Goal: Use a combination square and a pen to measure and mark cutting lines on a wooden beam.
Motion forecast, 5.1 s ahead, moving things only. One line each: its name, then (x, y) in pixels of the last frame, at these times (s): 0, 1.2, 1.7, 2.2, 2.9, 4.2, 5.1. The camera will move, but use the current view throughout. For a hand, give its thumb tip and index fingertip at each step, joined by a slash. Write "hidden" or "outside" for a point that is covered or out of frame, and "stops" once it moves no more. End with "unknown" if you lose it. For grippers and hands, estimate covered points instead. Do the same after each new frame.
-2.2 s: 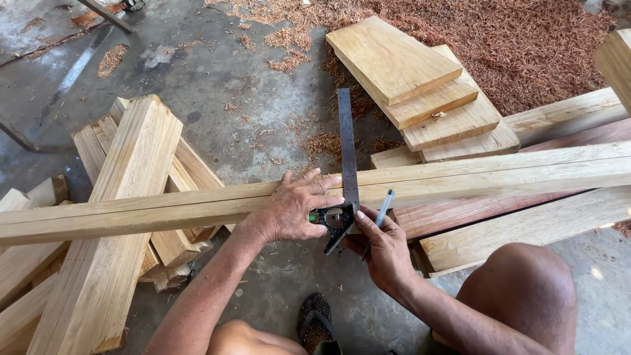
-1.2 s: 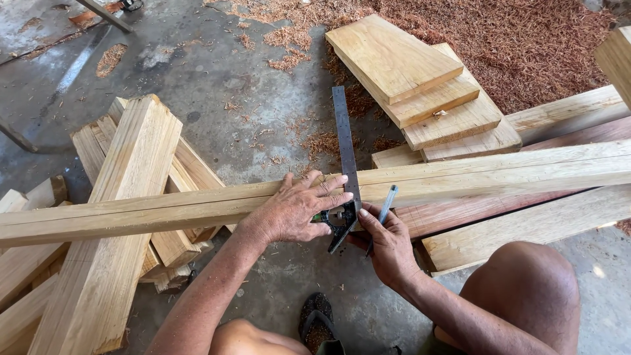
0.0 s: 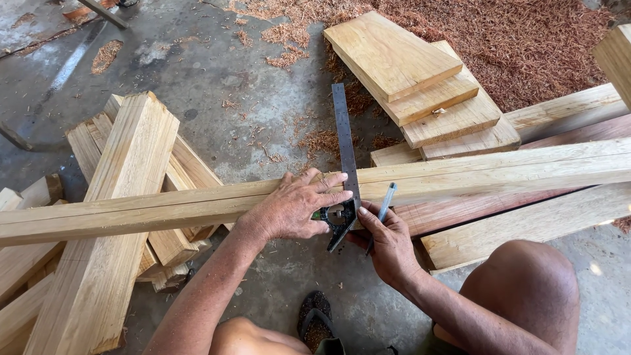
metal combination square with black head: (348, 168) (346, 167) (346, 166) (348, 167) (376, 162) stops
blue ballpoint pen: (381, 217) (383, 180) (390, 168) (417, 211) (413, 217) stops
left hand: (324, 232)/(349, 197) (321, 232)/(348, 195) (322, 232)/(349, 195) (321, 231)/(349, 197) (352, 223)/(379, 192) (353, 223)/(378, 191) (355, 235)/(376, 180)
right hand: (366, 211)/(357, 204) (366, 182)/(365, 173) (370, 173)/(368, 166) (395, 209)/(390, 222) (394, 201)/(381, 206) stops

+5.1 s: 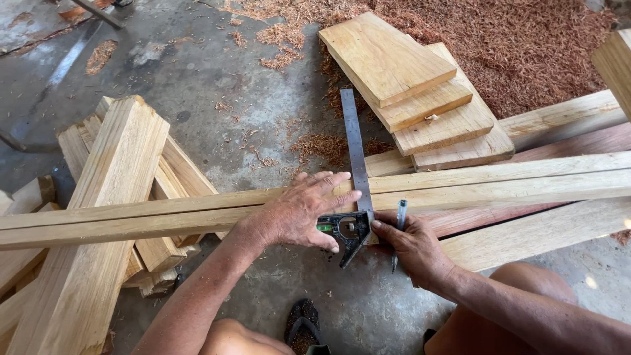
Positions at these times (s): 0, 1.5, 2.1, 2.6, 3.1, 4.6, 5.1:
blue ballpoint pen: (398, 235) (399, 235) (397, 235) (400, 232) (399, 231) (414, 212) (410, 207)
left hand: (334, 252)/(357, 194) (337, 258)/(352, 188) (338, 256)/(357, 193) (338, 242)/(365, 203) stops
right hand: (376, 222)/(364, 221) (377, 223)/(365, 223) (375, 223)/(364, 221) (379, 219)/(367, 217) (378, 218)/(365, 217) (395, 218)/(388, 209) (393, 214)/(385, 201)

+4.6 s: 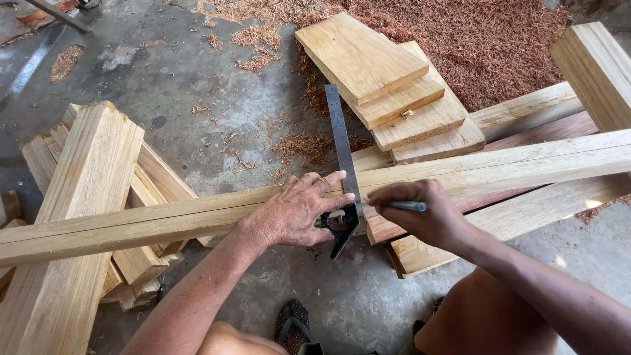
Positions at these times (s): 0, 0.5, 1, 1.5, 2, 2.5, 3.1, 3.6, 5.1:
metal combination square with black head: (346, 170) (344, 170) (343, 175) (340, 172) (341, 172) (340, 171) (340, 173) (343, 172) (326, 176)
blue ballpoint pen: (397, 205) (394, 201) (378, 215) (374, 217) (372, 218) (374, 217) (379, 181) (392, 173) (356, 223)
left hand: (324, 239)/(350, 201) (322, 238)/(348, 200) (320, 238)/(343, 202) (320, 238)/(341, 201) (320, 239)/(341, 202) (319, 239)/(340, 202) (319, 239)/(340, 201) (322, 238)/(342, 201) (303, 230)/(324, 191)
right hand: (380, 212)/(373, 204) (377, 208)/(369, 196) (365, 213)/(355, 213) (360, 216)/(351, 217) (357, 217)/(349, 215) (360, 217)/(353, 218) (367, 186)/(362, 176) (376, 181)/(370, 172) (335, 208)/(330, 210)

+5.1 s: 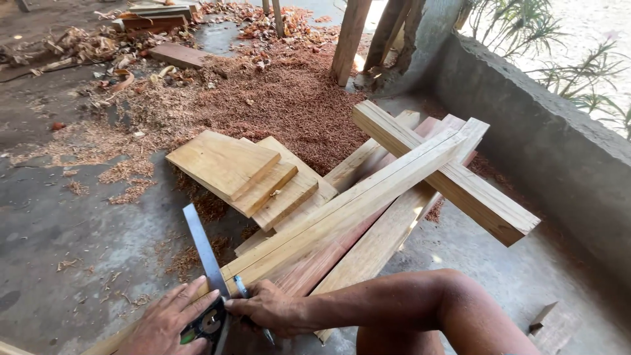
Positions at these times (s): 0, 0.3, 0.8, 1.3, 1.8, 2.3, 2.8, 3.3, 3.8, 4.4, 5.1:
metal combination square with black head: (213, 274) (201, 266) (104, 298) (38, 298) (110, 317) (115, 321) (113, 322) (112, 309) (154, 304) (146, 309) (154, 306)
blue ballpoint pen: (254, 310) (248, 301) outside outside (236, 265) (224, 283) (228, 265) (268, 228) (281, 238) (251, 252) (252, 250)
left hand: (203, 342)/(216, 290) (189, 346)/(185, 276) (108, 307)/(134, 301) (29, 325)/(74, 331) (126, 317)/(124, 317) (135, 324)/(124, 321) (133, 322)/(123, 324) (118, 307)/(120, 316) (175, 299)/(181, 277) (172, 304)/(173, 283) (175, 303)/(177, 282)
right hand: (227, 303)/(225, 307) (220, 302)/(217, 304) outside/(186, 354) outside (222, 279)/(225, 273) (211, 300)/(215, 290) (214, 281)/(217, 272) (248, 239)/(253, 233) (270, 242)/(270, 233) (243, 260)/(239, 250) (248, 260)/(244, 249)

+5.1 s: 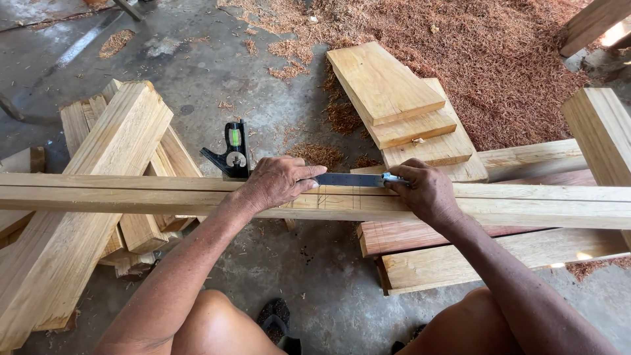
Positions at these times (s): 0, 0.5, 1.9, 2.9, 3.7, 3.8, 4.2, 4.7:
metal combination square with black head: (301, 178) (300, 179) (302, 178) (303, 177) (352, 178) (354, 180) (376, 181) (390, 173)
blue ballpoint pen: (396, 178) (397, 179) (431, 179) (427, 180) (394, 249) (403, 246) (412, 246) (419, 237)
left hand: (316, 185)/(323, 170) (317, 186)/(324, 171) (317, 183)/(326, 174) (316, 182)/(326, 173) (355, 152)/(348, 151) (354, 151)/(347, 151) (372, 160)/(360, 159) (358, 250)/(391, 201)
right hand: (389, 185)/(389, 174) (389, 184)/(389, 172) (409, 178)/(410, 176) (404, 187)/(407, 182) (381, 237)/(363, 234) (386, 237)/(369, 232) (393, 236)/(380, 232) (400, 226)/(386, 222)

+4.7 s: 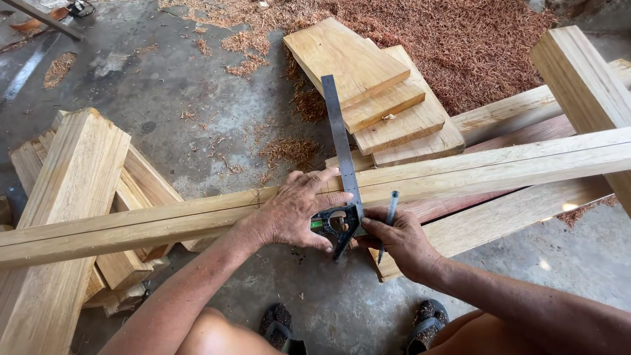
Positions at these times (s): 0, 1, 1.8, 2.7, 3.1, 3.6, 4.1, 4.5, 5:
metal combination square with black head: (346, 166) (345, 171) (345, 172) (345, 171) (344, 172) (345, 172) (298, 176) (273, 183) (287, 180)
blue ballpoint pen: (387, 226) (387, 223) (392, 183) (395, 176) (396, 215) (378, 221) (340, 232) (429, 154) (395, 164)
left hand: (326, 253)/(350, 197) (325, 241)/(349, 202) (328, 239)/(348, 203) (327, 239)/(348, 203) (329, 239)/(348, 203) (327, 241)/(350, 202) (297, 153)/(312, 154) (299, 179)/(288, 178) (303, 185)/(314, 164)
right hand: (366, 219)/(353, 217) (366, 219)/(353, 214) (375, 183)/(373, 174) (375, 184)/(373, 172) (377, 221)/(378, 224) (361, 215)/(355, 221) (325, 247)/(319, 245) (404, 162)/(403, 150) (384, 168)/(382, 157)

